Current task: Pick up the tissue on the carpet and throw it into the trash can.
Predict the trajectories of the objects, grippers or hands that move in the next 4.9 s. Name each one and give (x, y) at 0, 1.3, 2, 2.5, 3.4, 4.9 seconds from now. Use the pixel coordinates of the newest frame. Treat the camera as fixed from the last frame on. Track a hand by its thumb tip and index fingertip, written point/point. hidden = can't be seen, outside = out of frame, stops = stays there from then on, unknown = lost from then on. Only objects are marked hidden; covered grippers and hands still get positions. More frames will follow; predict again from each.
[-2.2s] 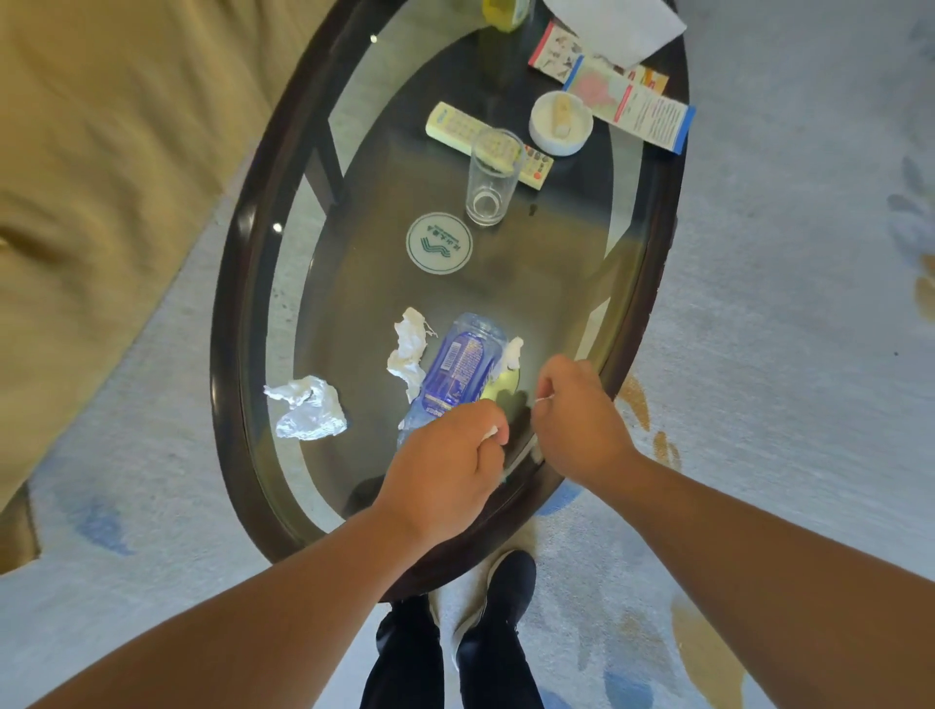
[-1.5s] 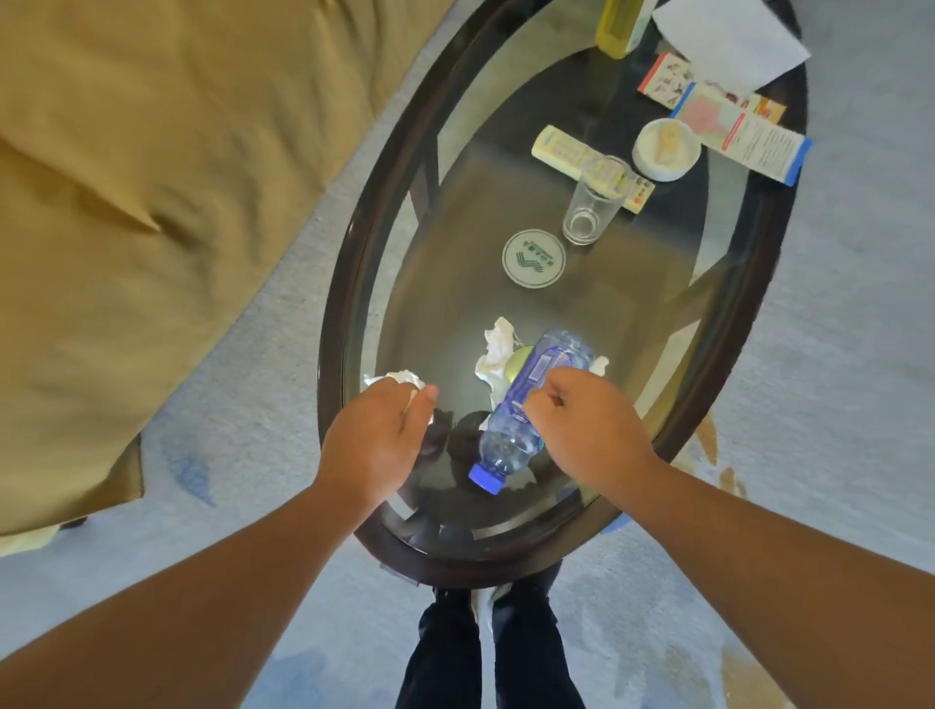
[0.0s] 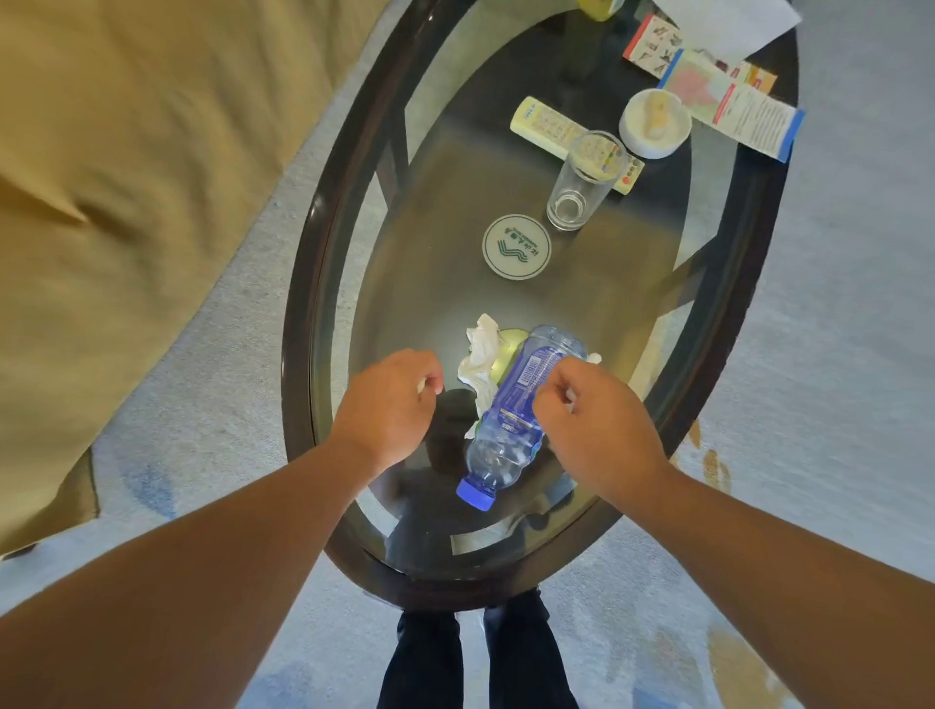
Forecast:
long crumpled white tissue: (479, 360) (469, 393) (453, 380) (464, 395) (539, 417) hidden
small crumpled white tissue: (593, 360) (593, 360) (596, 377) (573, 380) (799, 424) hidden
left hand: (418, 382)/(435, 389) (458, 385)/(466, 362) (445, 382)/(444, 382) (454, 400)/(470, 392) (573, 400)/(568, 426) unknown
right hand: (547, 384)/(555, 407) (599, 396)/(603, 387) (586, 388)/(601, 353) (572, 388)/(581, 367) (751, 405)/(777, 452) unknown

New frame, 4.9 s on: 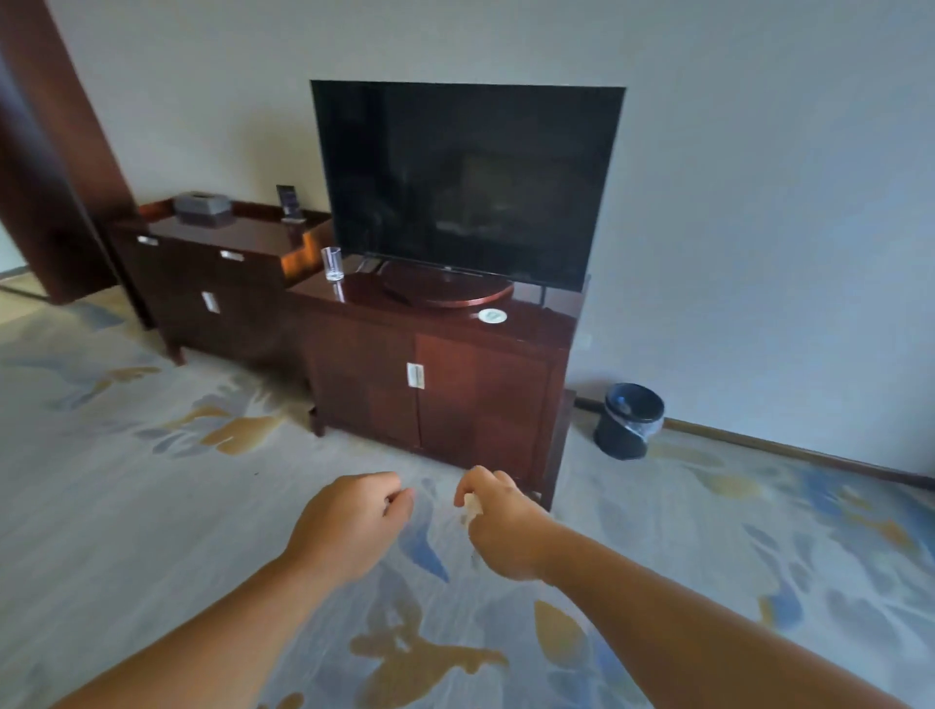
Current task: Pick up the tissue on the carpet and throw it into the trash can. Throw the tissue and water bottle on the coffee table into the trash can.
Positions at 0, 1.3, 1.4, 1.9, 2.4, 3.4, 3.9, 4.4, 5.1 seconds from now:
small crumpled white tissue: (472, 506) (695, 338) (708, 332) (722, 302) (712, 280) (675, 321) hidden hidden hidden
left hand: (408, 485)/(369, 513) (661, 311)/(643, 321) (679, 306)/(661, 315) (696, 282)/(681, 287) (683, 268)/(675, 273) (651, 320)/(650, 322) (645, 331)/(635, 340) (657, 306)/(651, 313) (692, 237)/(681, 240)
right hand: (477, 513)/(455, 500) (706, 346)/(685, 330) (721, 341)/(698, 323) (731, 310)/(715, 297) (720, 284)/(707, 277) (680, 321)/(672, 319) (665, 337)/(662, 332) (673, 305)/(669, 306) (703, 239)/(695, 237)

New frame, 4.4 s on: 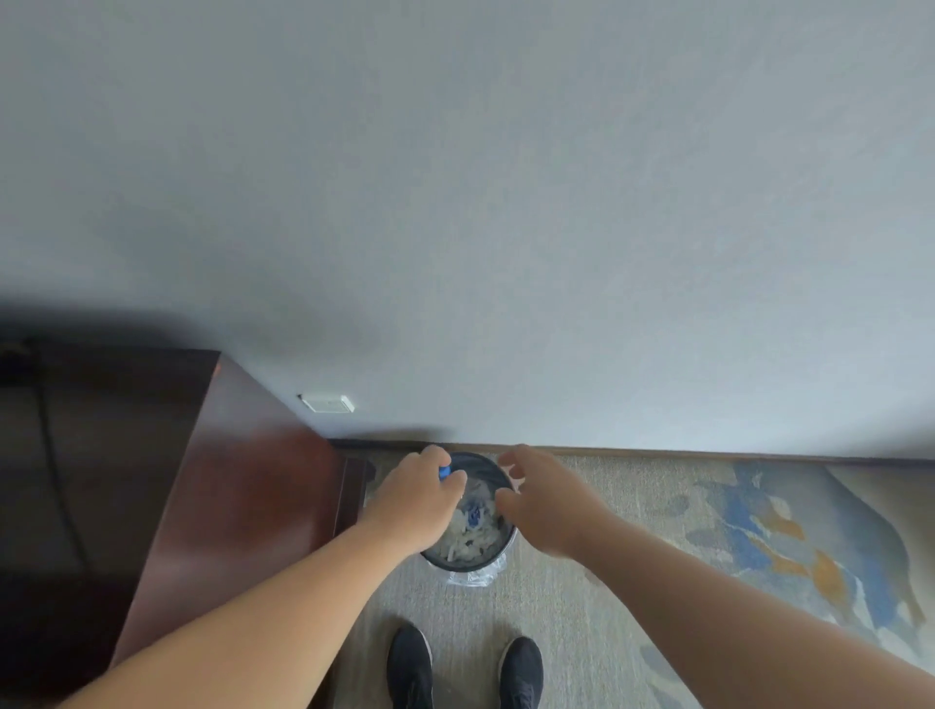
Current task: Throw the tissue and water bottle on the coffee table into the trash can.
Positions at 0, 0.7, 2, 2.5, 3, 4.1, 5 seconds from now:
left hand: (457, 465)/(448, 459) (506, 672)/(439, 564) unknown
right hand: (499, 484)/(495, 451) (601, 708)/(542, 559) unknown

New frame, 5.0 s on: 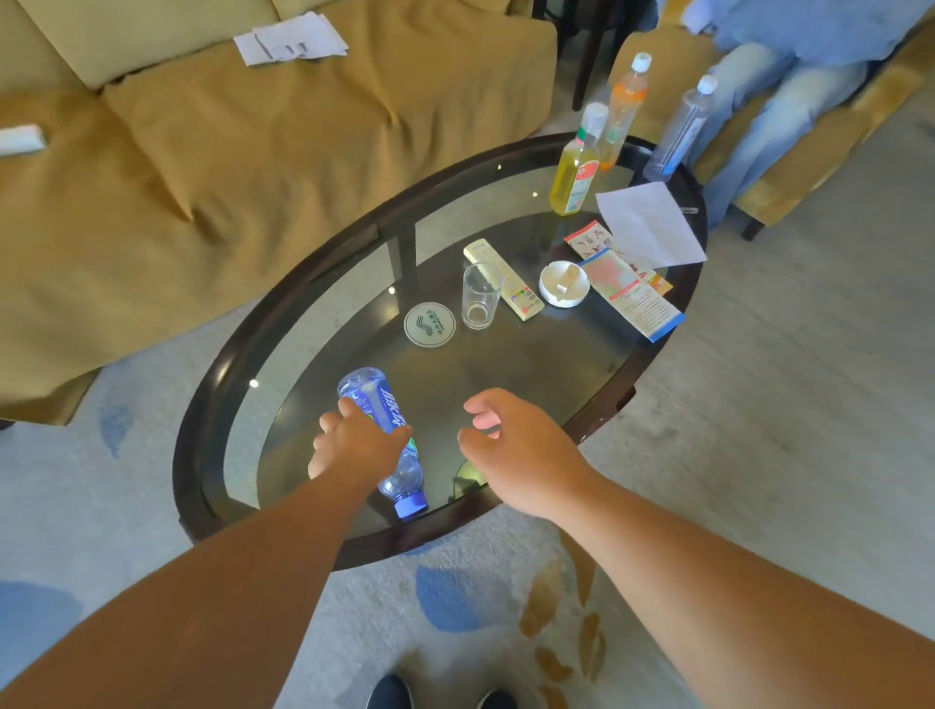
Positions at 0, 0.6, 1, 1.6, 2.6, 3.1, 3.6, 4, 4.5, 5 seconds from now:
plastic water bottle with blue label: (384, 436) (387, 453) (378, 452) (583, 405) hidden hidden hidden hidden hidden hidden
left hand: (408, 426)/(343, 406) (408, 445)/(352, 420) (399, 443)/(359, 411) (728, 477)/(654, 350) unknown
right hand: (464, 425)/(461, 399) (454, 427)/(453, 407) (470, 415)/(466, 391) outside unknown

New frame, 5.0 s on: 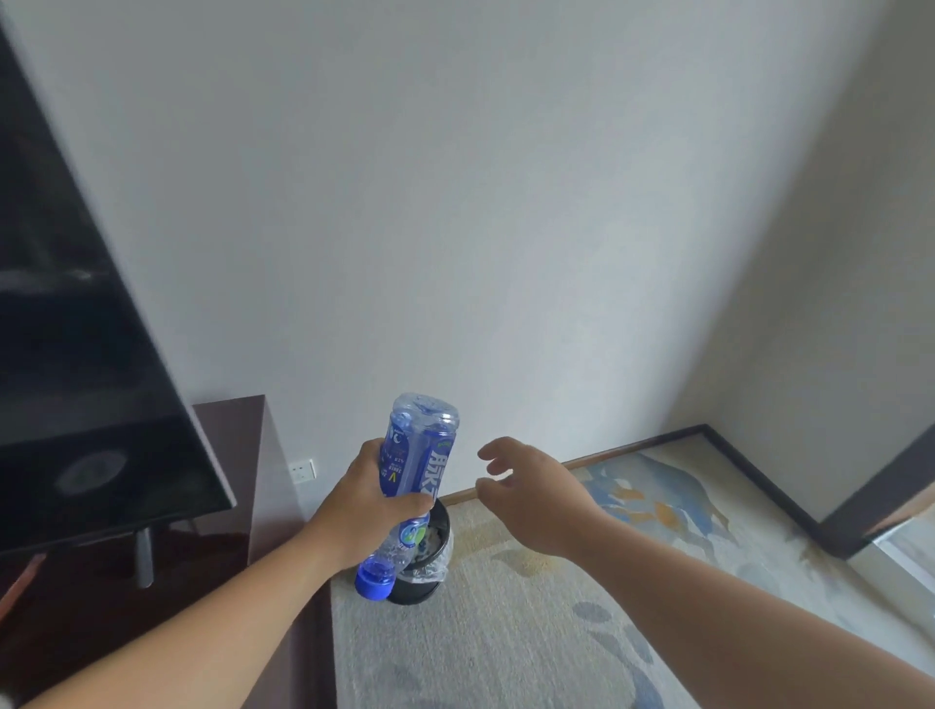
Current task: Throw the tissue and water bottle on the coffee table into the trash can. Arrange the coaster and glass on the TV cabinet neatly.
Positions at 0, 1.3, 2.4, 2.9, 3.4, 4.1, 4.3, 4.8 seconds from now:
plastic water bottle with blue label: (406, 490) (393, 479) (429, 535) (429, 535) (429, 535) hidden hidden hidden
left hand: (431, 500)/(409, 454) (415, 425)/(399, 413) (420, 402)/(396, 393) (367, 377)/(347, 366) (249, 589)/(198, 575) outside outside outside
right hand: (478, 474)/(476, 447) (444, 382)/(441, 379) (449, 364)/(442, 363) (389, 350)/(376, 346) (314, 522)/(281, 516) (113, 655)/(63, 652) (51, 700)/(3, 691) outside

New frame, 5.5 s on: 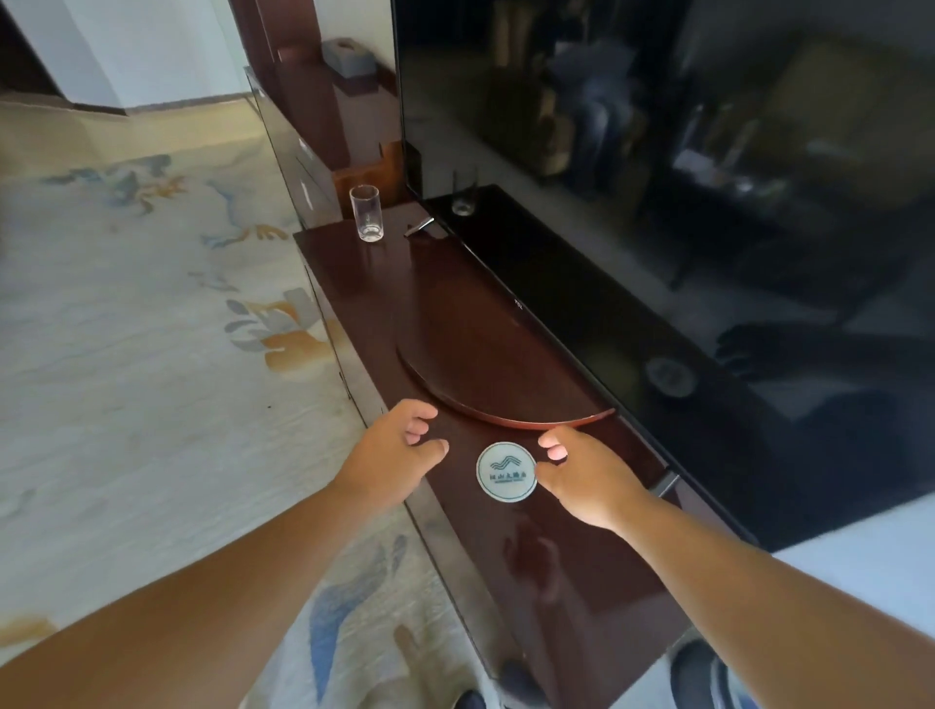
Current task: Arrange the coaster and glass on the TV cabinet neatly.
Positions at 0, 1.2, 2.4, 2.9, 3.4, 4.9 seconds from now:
round white coaster with green logo: (507, 471) (503, 473) (473, 401) (342, 273) (246, 208) (329, 177)
left hand: (445, 438)/(438, 411) (445, 437)/(445, 418) (447, 392)/(456, 395) (307, 275)/(310, 274) (165, 197)/(167, 201) (310, 146)/(314, 149)
right hand: (535, 462)/(538, 439) (500, 478)/(520, 444) (494, 385)/(491, 382) (361, 263)/(362, 268) (269, 200)/(269, 206) (342, 173)/(337, 174)

